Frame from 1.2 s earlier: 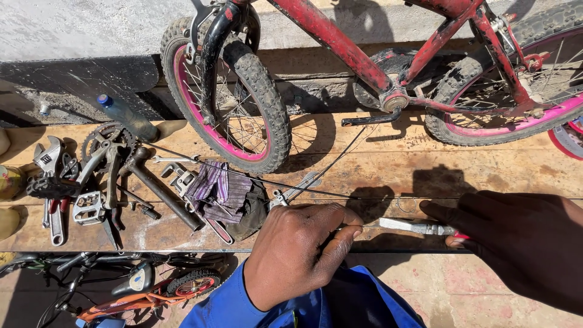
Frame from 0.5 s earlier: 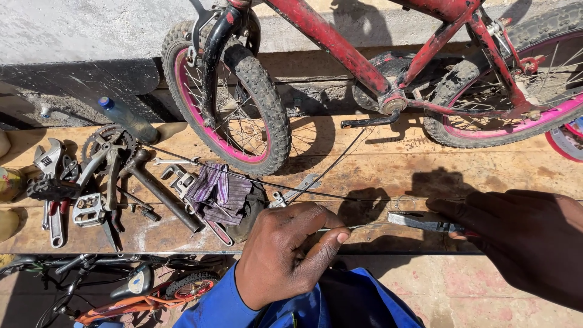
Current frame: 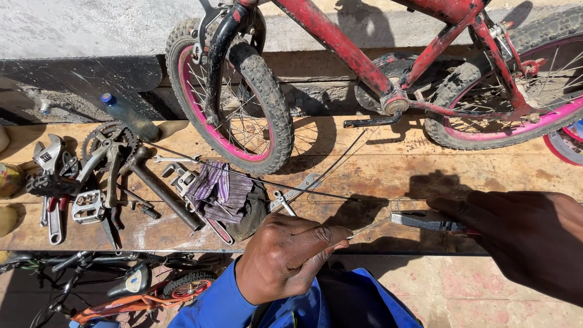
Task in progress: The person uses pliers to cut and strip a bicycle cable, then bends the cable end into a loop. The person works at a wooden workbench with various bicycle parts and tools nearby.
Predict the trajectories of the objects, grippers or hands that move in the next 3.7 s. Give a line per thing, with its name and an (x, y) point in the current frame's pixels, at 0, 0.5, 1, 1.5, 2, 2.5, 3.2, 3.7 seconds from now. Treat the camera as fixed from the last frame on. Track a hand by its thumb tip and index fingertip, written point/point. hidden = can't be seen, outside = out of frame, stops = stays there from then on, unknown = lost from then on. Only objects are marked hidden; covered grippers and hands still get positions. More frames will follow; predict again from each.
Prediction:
red-handled metal pliers: (435, 222) (434, 228) (437, 235) (440, 238) (427, 239) (426, 211) (435, 212) (435, 218)
thin silver bicycle cable: (357, 233) (351, 237) (353, 244) (376, 257) (355, 222) (346, 221) (357, 233) (349, 221)
left hand: (331, 238)/(351, 234) (333, 245)/(342, 245) (358, 251)/(353, 243) (360, 266)/(371, 262) (340, 225)/(348, 222) (335, 226)/(349, 229) (344, 234)/(356, 243) (336, 225)/(349, 230)
right hand: (476, 226)/(434, 197) (466, 233)/(435, 204) (475, 240)/(444, 209) (477, 236)/(439, 205) (456, 242)/(431, 216) (463, 221)/(428, 189) (468, 201)/(440, 175) (480, 199)/(438, 180)

